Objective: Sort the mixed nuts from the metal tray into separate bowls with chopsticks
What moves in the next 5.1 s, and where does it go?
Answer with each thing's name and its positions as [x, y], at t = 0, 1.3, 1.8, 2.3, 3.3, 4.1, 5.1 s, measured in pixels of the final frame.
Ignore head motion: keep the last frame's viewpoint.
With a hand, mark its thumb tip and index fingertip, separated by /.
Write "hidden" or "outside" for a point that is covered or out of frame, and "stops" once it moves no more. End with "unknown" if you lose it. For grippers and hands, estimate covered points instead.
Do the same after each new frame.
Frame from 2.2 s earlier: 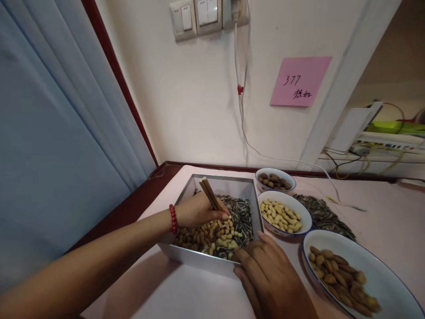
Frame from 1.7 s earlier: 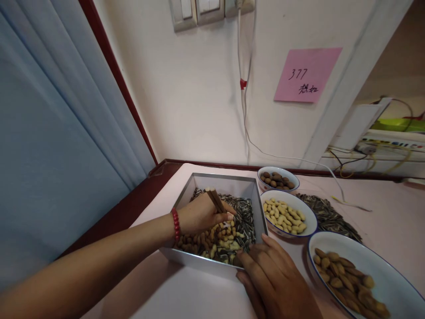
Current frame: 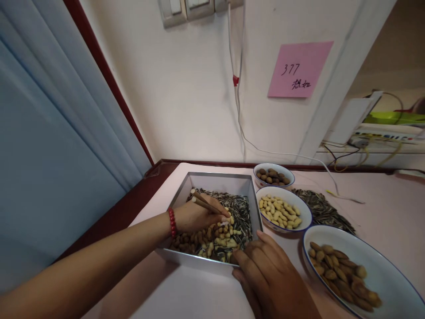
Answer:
wooden chopsticks: [209, 206] [255, 170] [269, 176] [208, 184] [211, 191] [206, 178] [238, 159]
left hand: [229, 220]/[234, 219] [288, 191]/[284, 193] [291, 195]/[291, 195] [227, 201]/[228, 201] [226, 207]/[231, 209] [225, 195]/[225, 197] [273, 169]/[268, 172]
right hand: [242, 268]/[233, 255] [237, 260]/[233, 251] [236, 261]/[231, 252] [237, 265]/[231, 256] [240, 263]/[232, 255] [240, 260]/[232, 253] [237, 260]/[232, 252]

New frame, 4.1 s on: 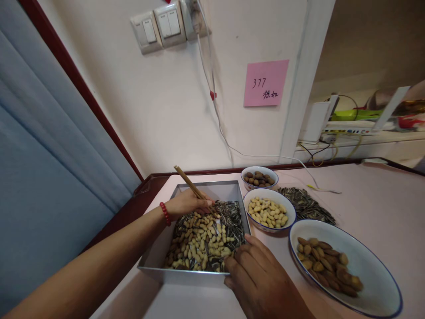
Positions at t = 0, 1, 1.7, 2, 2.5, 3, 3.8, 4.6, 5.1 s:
wooden chopsticks: [195, 190] [222, 168] [202, 203] [204, 204] [205, 203] [190, 190] [203, 169] [201, 203] [197, 197]
left hand: [215, 204]/[216, 206] [253, 175]/[251, 177] [223, 225]/[226, 224] [223, 223]/[228, 223] [223, 220]/[226, 220] [217, 209]/[221, 208] [238, 184]/[239, 182] [220, 222]/[224, 222] [217, 212]/[217, 213]

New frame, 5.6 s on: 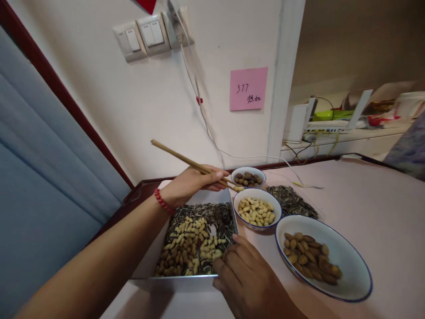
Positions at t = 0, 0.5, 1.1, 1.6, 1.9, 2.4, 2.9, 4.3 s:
wooden chopsticks: [195, 166] [195, 171] [194, 210] [195, 209] [193, 209] [199, 212] [190, 208] [175, 190]
left hand: [227, 174]/[230, 176] [228, 180]/[229, 179] [214, 233]/[219, 231] [215, 234]/[222, 233] [212, 236]/[222, 234] [217, 238]/[223, 239] [212, 229]/[215, 229] [206, 204]/[211, 203]
right hand: [217, 273]/[213, 266] [217, 272]/[215, 262] [227, 273]/[222, 254] [226, 274]/[222, 255] [228, 277]/[223, 257] [227, 278]/[224, 260] [229, 278]/[225, 259] [224, 271]/[228, 237]

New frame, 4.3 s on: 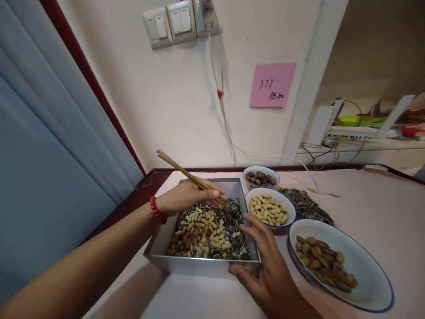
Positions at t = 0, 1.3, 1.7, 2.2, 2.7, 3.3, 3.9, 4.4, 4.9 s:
wooden chopsticks: [193, 178] [222, 206] [215, 201] [216, 208] [214, 195] [213, 194] [212, 197] [213, 200] [202, 185]
left hand: [222, 195]/[225, 195] [239, 235]/[243, 237] [230, 221]/[235, 220] [230, 226]/[236, 229] [230, 220]/[233, 220] [234, 215]/[233, 217] [229, 216]/[230, 217] [231, 218]/[232, 220] [226, 204]/[225, 207]

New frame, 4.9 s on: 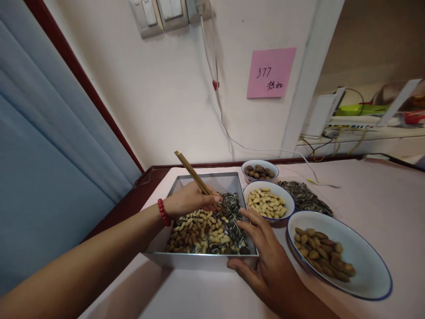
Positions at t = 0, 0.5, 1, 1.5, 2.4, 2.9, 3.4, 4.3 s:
wooden chopsticks: [199, 181] [210, 190] [188, 178] [236, 159] [189, 189] stops
left hand: [224, 199]/[223, 202] [229, 213]/[228, 213] [217, 190]/[217, 193] [266, 178]/[265, 176] [207, 207]/[211, 206] [207, 207]/[210, 206] [206, 205]/[209, 205] [205, 202]/[209, 202]

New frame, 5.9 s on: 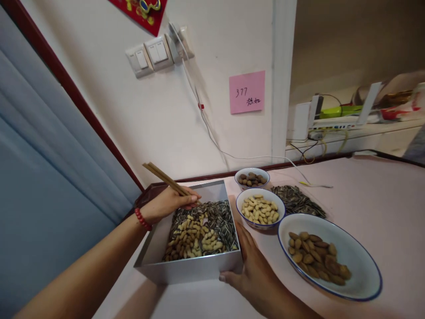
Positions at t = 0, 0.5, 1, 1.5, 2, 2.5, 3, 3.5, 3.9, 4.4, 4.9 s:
wooden chopsticks: [173, 184] [185, 196] [185, 195] [176, 186] [185, 194] [185, 197] [183, 175] [198, 170] [177, 194] [176, 194] [182, 200]
left hand: [200, 197]/[201, 198] [203, 208]/[204, 208] [205, 208]/[204, 210] [198, 194]/[198, 196] [208, 210]/[206, 212] [207, 209]/[205, 212] [205, 180]/[209, 181] [228, 180]/[226, 182] [196, 209]/[198, 208] [199, 207]/[201, 208] [201, 214]/[203, 212]

